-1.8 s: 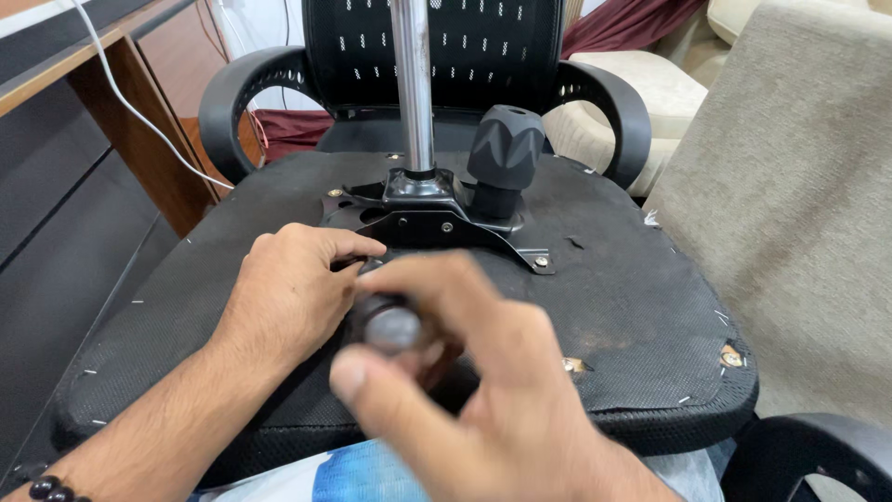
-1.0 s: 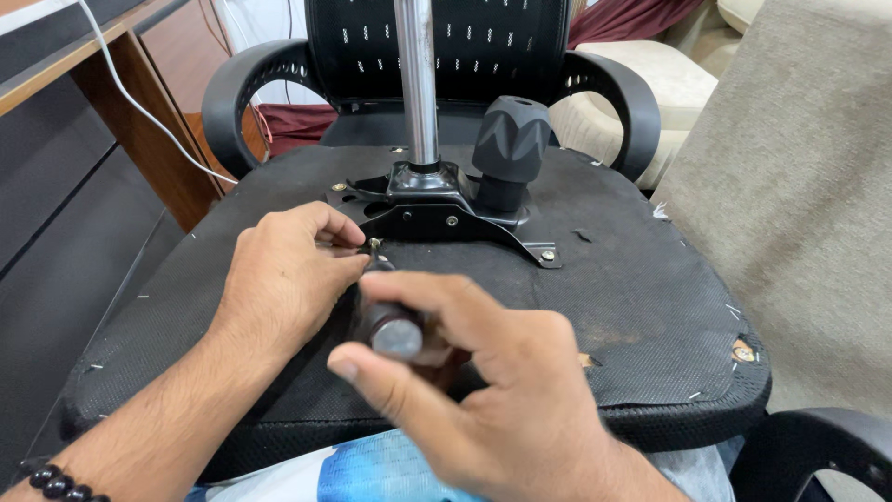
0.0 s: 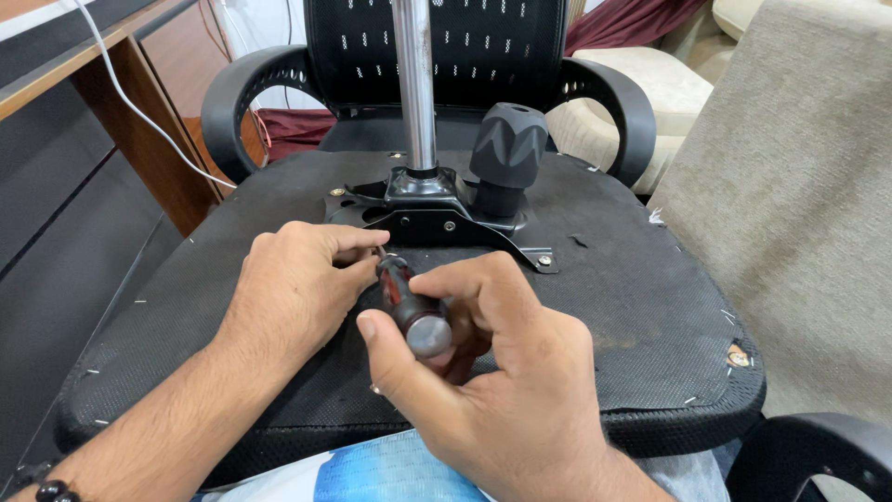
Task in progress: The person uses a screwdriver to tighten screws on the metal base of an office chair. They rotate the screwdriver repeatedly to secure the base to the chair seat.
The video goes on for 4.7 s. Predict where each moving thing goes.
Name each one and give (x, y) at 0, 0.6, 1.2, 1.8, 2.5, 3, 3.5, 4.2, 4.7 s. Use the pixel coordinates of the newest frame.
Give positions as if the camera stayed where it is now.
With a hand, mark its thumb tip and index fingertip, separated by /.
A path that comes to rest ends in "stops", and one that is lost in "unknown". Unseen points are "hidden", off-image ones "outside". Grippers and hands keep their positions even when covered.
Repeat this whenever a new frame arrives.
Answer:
red and black screwdriver: (406, 296) (498, 258) (492, 253) (475, 257) (444, 295) (445, 289) (446, 290) (462, 284) (436, 324)
left hand: (380, 262)/(382, 243) (374, 256)/(369, 234) (378, 249)/(366, 238) (387, 246)/(363, 232) (381, 245)/(367, 224) (378, 250)/(367, 225) (378, 250)/(367, 223) (381, 250)/(367, 233) (378, 248)/(372, 235)
right hand: (377, 332)/(428, 295) (565, 213)/(565, 234) (552, 215)/(548, 230) (490, 224)/(495, 242) (426, 293)/(437, 280) (426, 289)/(436, 274) (428, 294)/(442, 278) (467, 271)/(475, 277) (427, 370)/(431, 304)

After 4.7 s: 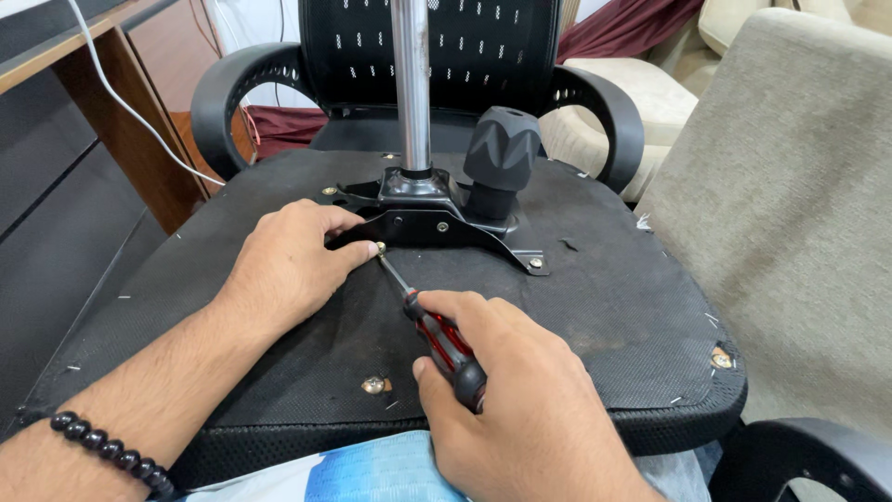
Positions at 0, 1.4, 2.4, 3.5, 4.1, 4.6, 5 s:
red and black screwdriver: (429, 323) (451, 311) (443, 324) (439, 324) (440, 305) (450, 313) (357, 360)
left hand: (372, 249)/(366, 236) (366, 251)/(362, 238) (383, 233)/(379, 217) (382, 253)/(381, 250) stops
right hand: (420, 369)/(425, 305) (443, 331)/(453, 307) (439, 346)/(491, 386) (409, 343)/(463, 322) (460, 321)/(488, 368) (436, 335)/(469, 304) (407, 293)/(402, 282)

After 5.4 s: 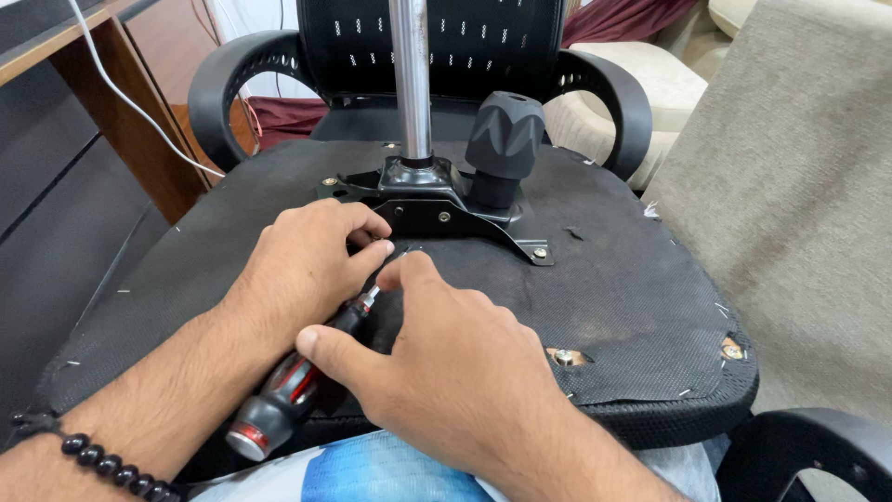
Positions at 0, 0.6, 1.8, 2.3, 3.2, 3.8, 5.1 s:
red and black screwdriver: (318, 356) (312, 351) (391, 319) (381, 318) (400, 317) (409, 313) (423, 325)
left hand: (387, 250)/(379, 236) (416, 259)/(378, 237) (394, 243)/(383, 227) (393, 241)/(382, 238) (388, 240)/(378, 239) (385, 239)/(381, 234) (400, 250)/(373, 235)
right hand: (308, 347)/(393, 307) (212, 417)/(265, 395) (359, 434)/(366, 389) (365, 426)/(365, 378) (384, 414)/(382, 384) (384, 402)/(387, 380) (416, 360)/(432, 333)

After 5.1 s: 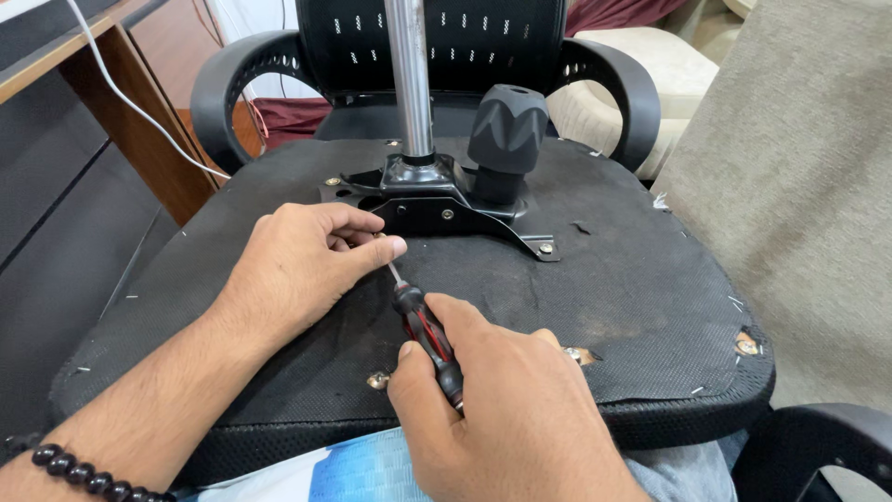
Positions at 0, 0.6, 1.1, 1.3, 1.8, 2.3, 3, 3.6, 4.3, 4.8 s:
red and black screwdriver: (422, 323) (422, 320) (425, 319) (423, 318) (424, 321) (415, 297) (426, 302) (418, 317) (380, 323) (385, 329)
left hand: (400, 248)/(372, 234) (401, 247)/(371, 233) (402, 243)/(376, 240) (399, 244)/(376, 239) (394, 245)/(371, 260) (403, 237)/(375, 252) (396, 229)/(374, 249) (391, 235)/(373, 253) stops
right hand: (415, 360)/(432, 332) (418, 353)/(435, 315) (413, 353)/(437, 318) (414, 350)/(435, 311) (408, 358)/(461, 364) (424, 326)/(461, 398) (408, 268)/(411, 298) (412, 289)/(411, 324) (362, 268)/(339, 287) (371, 308)/(369, 350)

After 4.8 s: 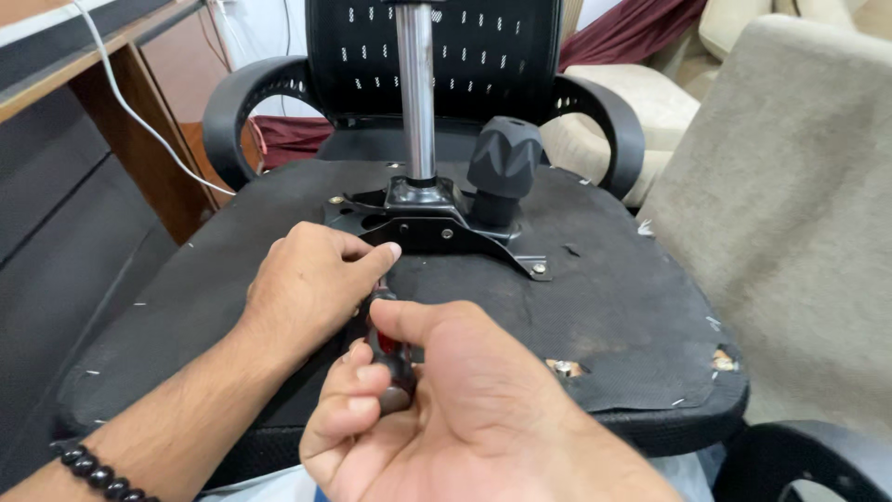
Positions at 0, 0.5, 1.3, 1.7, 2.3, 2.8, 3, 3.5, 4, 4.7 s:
red and black screwdriver: (387, 335) (390, 319) (384, 336) (382, 337) (388, 303) (386, 329) (385, 329) (387, 319) (400, 323) (408, 321)
left hand: (390, 248)/(373, 262) (391, 243)/(375, 256) (394, 244)/(374, 259) (394, 243)/(374, 261) (398, 245)/(377, 269) (396, 261)/(375, 267) (397, 263)/(377, 265) (401, 254)/(378, 262) stops
right hand: (374, 315)/(372, 354) (397, 297)/(380, 331) (369, 271)/(336, 304) (378, 277)/(349, 331) (333, 321)/(361, 316) (364, 376)/(418, 346) (372, 374)/(419, 339) (380, 351)/(414, 328) (382, 355)/(423, 308) (392, 347)/(411, 317)

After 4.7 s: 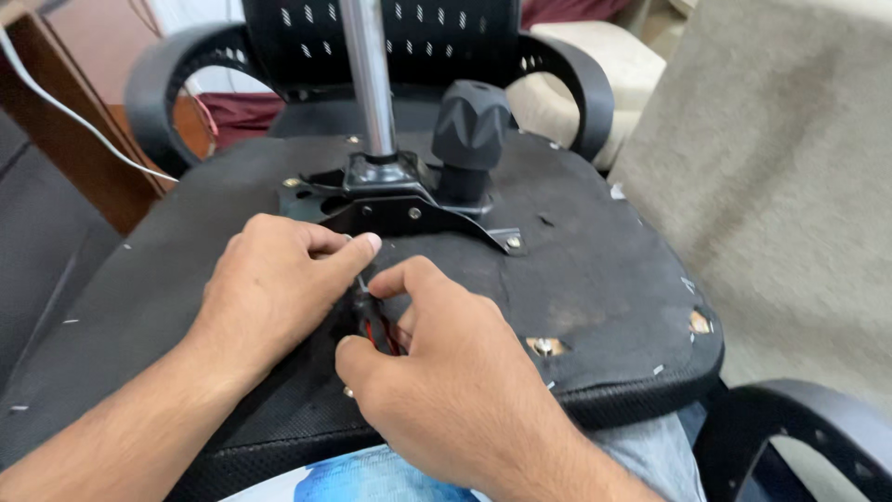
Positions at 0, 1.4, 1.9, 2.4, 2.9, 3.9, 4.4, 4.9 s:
red and black screwdriver: (376, 322) (369, 359) (381, 327) (368, 354) (348, 298) stops
right hand: (359, 353)/(380, 317) (353, 303)/(319, 342) (378, 292)/(313, 311) (362, 284)/(346, 347) (333, 310)/(374, 324) (346, 310)/(385, 328) (363, 348)/(385, 345) (353, 347)/(388, 347)

